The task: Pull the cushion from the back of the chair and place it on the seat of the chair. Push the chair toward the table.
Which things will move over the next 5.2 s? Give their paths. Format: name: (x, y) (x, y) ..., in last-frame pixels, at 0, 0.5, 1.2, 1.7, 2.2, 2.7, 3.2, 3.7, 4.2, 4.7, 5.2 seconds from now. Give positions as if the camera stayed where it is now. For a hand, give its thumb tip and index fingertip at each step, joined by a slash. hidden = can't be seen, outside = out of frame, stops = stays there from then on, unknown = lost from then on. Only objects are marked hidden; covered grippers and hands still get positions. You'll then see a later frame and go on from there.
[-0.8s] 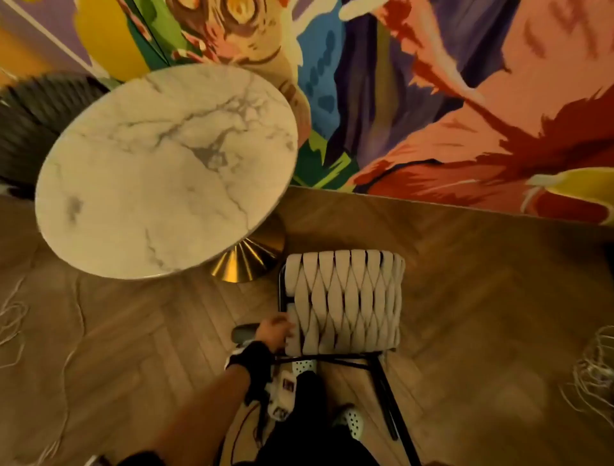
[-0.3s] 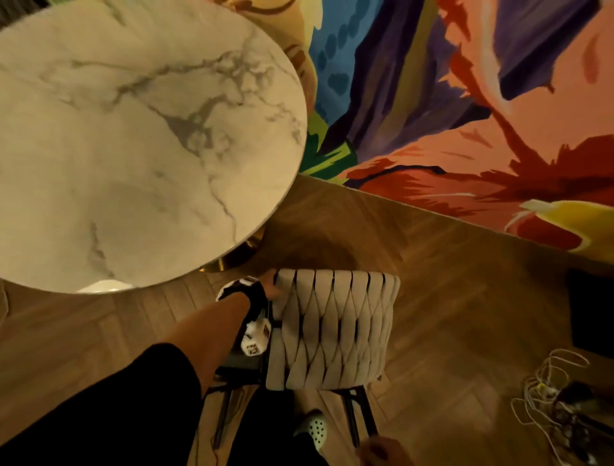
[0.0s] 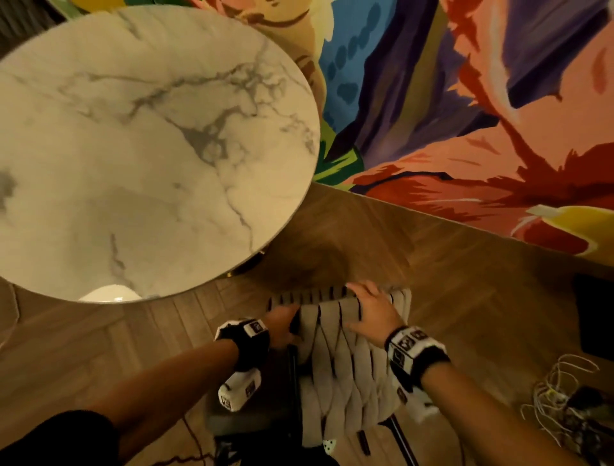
woven-back chair with grey seat: (321, 370) (332, 366) (412, 388) (406, 432) (402, 418) (395, 367) (387, 289) (382, 231) (389, 212) (393, 202) (382, 206)
left hand: (305, 338)/(303, 310) (316, 370)/(321, 339) outside outside outside outside (151, 410)/(162, 416) (181, 362)/(192, 366) (296, 286)/(295, 281) (316, 293)/(313, 279) (301, 295)/(296, 289)
right hand: (344, 324)/(346, 287) (373, 380)/(377, 357) outside outside outside outside (427, 408)/(430, 402) (412, 328)/(405, 325) (518, 248)/(508, 244) (485, 229)/(479, 228) (475, 249)/(476, 236)

